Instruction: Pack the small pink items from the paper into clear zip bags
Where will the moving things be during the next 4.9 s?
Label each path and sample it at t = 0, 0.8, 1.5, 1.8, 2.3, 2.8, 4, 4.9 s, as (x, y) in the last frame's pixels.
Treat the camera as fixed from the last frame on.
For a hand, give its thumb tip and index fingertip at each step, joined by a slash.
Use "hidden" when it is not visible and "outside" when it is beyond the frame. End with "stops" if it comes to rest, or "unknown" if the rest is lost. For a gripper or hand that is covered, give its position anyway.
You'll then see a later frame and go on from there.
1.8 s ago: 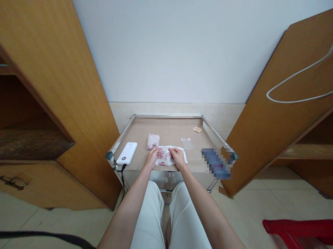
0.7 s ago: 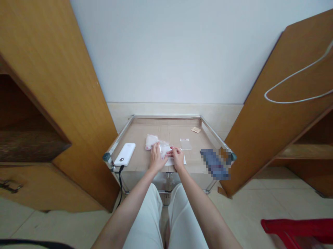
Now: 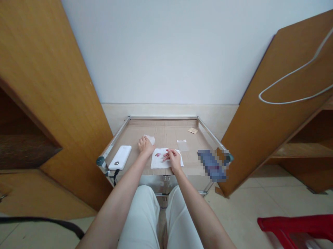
clear zip bag: (183, 145) (183, 145) (183, 145) (182, 144) (183, 144) (179, 145) (158, 153) (160, 160)
left hand: (153, 144)/(146, 136) (156, 153)/(156, 151) (157, 155)/(156, 157) stops
right hand: (168, 150)/(167, 151) (168, 150)/(166, 151) (173, 147)/(172, 147) (179, 148)/(182, 148) (184, 149)/(183, 149) (179, 144)/(178, 144) (162, 158)/(160, 158) (162, 156)/(161, 157)

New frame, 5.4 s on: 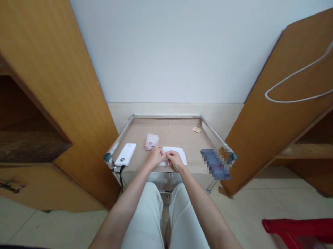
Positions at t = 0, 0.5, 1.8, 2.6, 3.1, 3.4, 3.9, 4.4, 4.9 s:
clear zip bag: (165, 158) (165, 157) (163, 156) (161, 155) (160, 152) (156, 150) stops
left hand: (164, 154)/(163, 156) (165, 154)/(164, 157) (166, 161)/(165, 147) (163, 160)/(164, 149) (161, 153)/(159, 146) (159, 152)/(156, 145) stops
right hand: (166, 155)/(165, 156) (167, 154)/(168, 155) (164, 154)/(163, 149) (163, 156)/(162, 151) (169, 151)/(170, 150) (168, 151)/(169, 150) (166, 149)/(164, 148) (165, 152)/(163, 153) (166, 149)/(164, 150)

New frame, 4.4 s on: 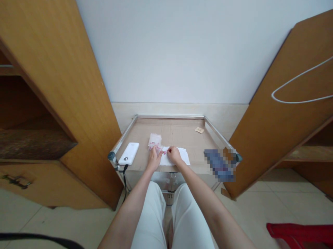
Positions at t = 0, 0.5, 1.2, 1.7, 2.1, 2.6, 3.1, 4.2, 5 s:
small pink items: (164, 153) (164, 153) (164, 153) (165, 153) (165, 153) (162, 146) hidden hidden (161, 145)
right hand: (168, 152)/(166, 153) (169, 149)/(167, 150) (168, 148)/(166, 149) (165, 152)/(165, 153) (165, 152)/(165, 153) (164, 145)/(163, 145) (166, 146)/(164, 147) (167, 149)/(165, 149) (162, 144)/(162, 147)

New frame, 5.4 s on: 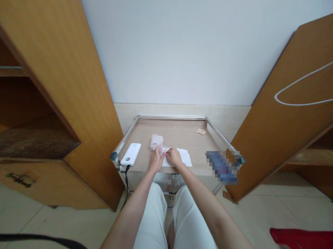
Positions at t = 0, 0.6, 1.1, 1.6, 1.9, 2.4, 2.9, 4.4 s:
right hand: (166, 153)/(166, 154) (166, 154)/(167, 156) (168, 150)/(167, 152) (163, 145)/(164, 147) (167, 147)/(165, 149) (167, 153)/(167, 154) (166, 145)/(166, 145) (168, 151)/(167, 152)

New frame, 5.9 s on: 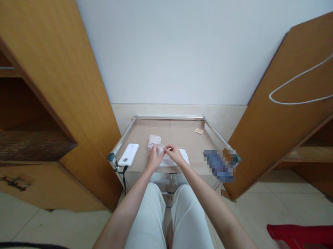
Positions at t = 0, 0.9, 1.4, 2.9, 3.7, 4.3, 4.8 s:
clear zip bag: (160, 151) (166, 159) (167, 159) (167, 162) stops
left hand: (163, 151)/(158, 144) (165, 149)/(164, 150) (164, 150)/(162, 153) (167, 153)/(166, 155) stops
right hand: (164, 148)/(164, 150) (171, 149)/(170, 152) (171, 150)/(171, 155) (169, 152)/(169, 154) stops

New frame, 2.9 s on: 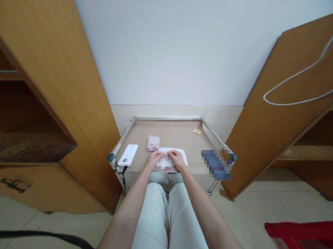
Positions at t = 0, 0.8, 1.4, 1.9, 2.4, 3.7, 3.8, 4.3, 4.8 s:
clear zip bag: (166, 162) (166, 163) (166, 163) (165, 163) (165, 160) (168, 157) (168, 157) (156, 137) (155, 140)
left hand: (165, 153)/(164, 155) (166, 155)/(165, 156) (167, 155)/(166, 156) (166, 154)/(165, 155) (162, 152)/(162, 153) (168, 161)/(166, 154) (167, 161)/(166, 154) (158, 143)/(155, 137) (160, 142)/(154, 139)
right hand: (168, 152)/(168, 154) (168, 154)/(167, 155) (167, 155)/(166, 156) (167, 154)/(166, 155) (168, 152)/(166, 156) (173, 148)/(168, 150) (173, 148)/(169, 149) stops

